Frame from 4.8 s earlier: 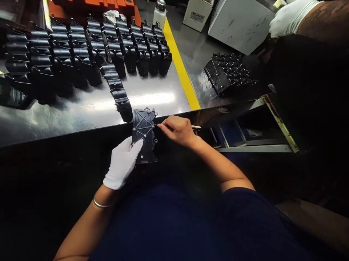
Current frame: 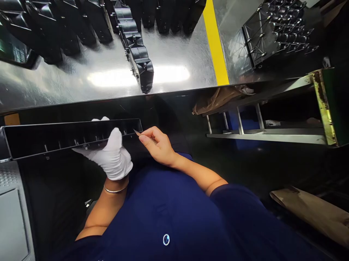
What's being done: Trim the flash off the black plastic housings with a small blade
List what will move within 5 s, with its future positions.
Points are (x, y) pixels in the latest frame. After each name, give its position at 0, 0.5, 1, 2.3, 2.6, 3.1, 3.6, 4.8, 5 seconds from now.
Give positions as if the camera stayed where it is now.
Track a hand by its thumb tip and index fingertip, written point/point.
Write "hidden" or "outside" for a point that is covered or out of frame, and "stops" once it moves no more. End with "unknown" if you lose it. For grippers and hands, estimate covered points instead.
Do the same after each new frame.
black plastic housing: (76, 136) (74, 132) (71, 128) (139, 161) (129, 166) (133, 175) (138, 160) (138, 148) (139, 146)
small metal trimming blade: (146, 138) (157, 133) (153, 140) (167, 113) (179, 124) (182, 122) (168, 122) (171, 129) (170, 121)
right hand: (140, 137)/(141, 138) (150, 129)/(153, 135) (141, 139)/(140, 141) (159, 114)/(159, 118) (165, 134)/(166, 133) (166, 141)/(168, 137) (159, 120)/(158, 123) (154, 127)/(154, 131) (154, 125)/(157, 124)

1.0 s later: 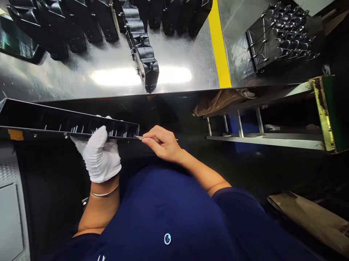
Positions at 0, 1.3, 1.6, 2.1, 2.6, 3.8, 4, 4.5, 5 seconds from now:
black plastic housing: (74, 123) (140, 160) (130, 164) (133, 173) (138, 158) (139, 147) (139, 145) (137, 140) (136, 143)
small metal trimming blade: (154, 139) (169, 113) (181, 124) (184, 122) (169, 121) (173, 129) (172, 121) (170, 135) (176, 130)
left hand: (105, 127)/(91, 116) (144, 156)/(149, 140) (134, 158)/(145, 146) (136, 169)/(151, 157) (141, 153)/(150, 143) unknown
right hand: (142, 138)/(141, 139) (161, 114)/(161, 117) (167, 134)/(168, 132) (167, 140)/(169, 136) (161, 119)/(159, 122) (156, 126)/(155, 130) (156, 124)/(158, 123) (152, 140)/(162, 144) (152, 150)/(164, 137)

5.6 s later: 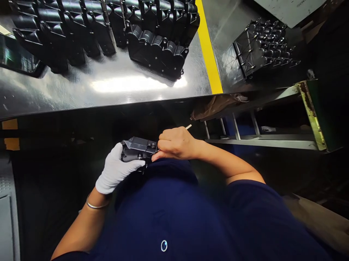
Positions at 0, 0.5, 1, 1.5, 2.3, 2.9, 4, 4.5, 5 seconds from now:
black plastic housing: (139, 151) (137, 152) (144, 162) (138, 163) (138, 160) (130, 140) (127, 141) (131, 146) (126, 143)
small metal trimming blade: (172, 138) (174, 139) (172, 143) (168, 142) (168, 142) (168, 130) (157, 135) (166, 126) (156, 140)
left hand: (144, 159)/(132, 148) (139, 157)/(132, 144) (140, 168)/(141, 154) (138, 166)/(139, 154) (137, 161)/(144, 151) (125, 141)/(109, 126) (126, 138)/(131, 132) (130, 148)/(134, 136) (125, 145)/(129, 136)
right hand: (151, 162)/(165, 149) (160, 143)/(163, 148) (160, 150)/(170, 152) (154, 177)/(162, 153) (149, 169)/(164, 152) (149, 135)/(153, 132) (151, 136)/(152, 135) (161, 126)/(161, 128) (150, 139)/(150, 138)

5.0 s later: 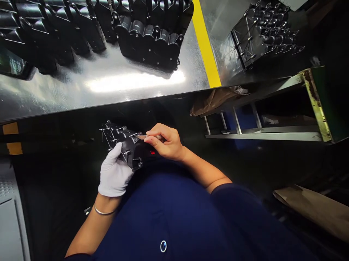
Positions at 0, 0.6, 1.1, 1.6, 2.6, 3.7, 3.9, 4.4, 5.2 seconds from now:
black plastic housing: (122, 144) (114, 144) (123, 147) (128, 146) (123, 141) (115, 148) (118, 149) (124, 150) (136, 155)
small metal trimming blade: (152, 138) (160, 148) (160, 148) (158, 136) (176, 123) (151, 146) (154, 146) (160, 136) (167, 151)
left hand: (122, 146)/(125, 136) (124, 161)/(125, 144) (128, 150)/(131, 143) (129, 149)/(133, 136) (126, 152)/(130, 154) (113, 153)/(107, 149) (122, 154)/(113, 152) (124, 153)/(123, 140) (127, 152)/(132, 144)
right hand: (145, 138)/(145, 137) (149, 182)/(158, 160) (143, 168)/(157, 153) (144, 154)/(156, 144) (158, 135)/(157, 121) (140, 150)/(141, 148) (138, 178)/(154, 157) (142, 147)/(151, 143) (162, 161)/(172, 161)

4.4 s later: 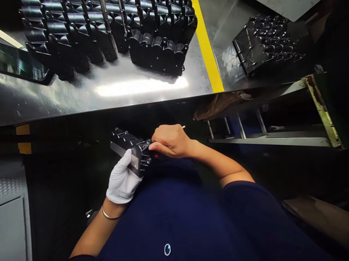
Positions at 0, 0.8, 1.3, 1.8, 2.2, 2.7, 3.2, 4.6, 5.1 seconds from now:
black plastic housing: (131, 151) (142, 156) (127, 143) (134, 145) (130, 143) (131, 144) (131, 143) (97, 147) (91, 151)
small metal trimming blade: (166, 137) (173, 152) (160, 139) (163, 135) (167, 135) (167, 130) (167, 137) (156, 144) (156, 145)
left hand: (130, 154)/(130, 141) (133, 152)/(138, 145) (124, 147)/(124, 135) (126, 147)/(129, 135) (126, 146)/(124, 133) (131, 155)/(128, 141) (128, 149)/(130, 132) (127, 147)/(118, 139) (131, 152)/(121, 142)
right hand: (149, 147)/(157, 144) (168, 160)/(177, 162) (150, 136)/(150, 145) (157, 135)/(151, 140) (156, 138)/(153, 141) (161, 128)/(158, 132) (158, 138)/(155, 140) (148, 144)/(150, 152) (146, 144)/(158, 154)

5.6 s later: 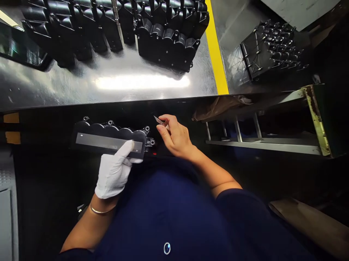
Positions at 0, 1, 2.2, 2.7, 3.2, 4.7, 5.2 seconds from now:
black plastic housing: (111, 141) (105, 143) (131, 142) (138, 146) (145, 150) (140, 170) (142, 165)
small metal trimming blade: (164, 125) (171, 140) (179, 139) (182, 142) (173, 154) (164, 153) (167, 145)
left hand: (132, 140)/(131, 138) (136, 147)/(131, 141) (142, 145)/(145, 142) unknown
right hand: (156, 128)/(155, 122) (153, 138)/(152, 141) (158, 154)/(172, 152) (161, 163)/(174, 159) (152, 169)/(143, 143) (157, 155)/(145, 150) (156, 144)/(156, 151)

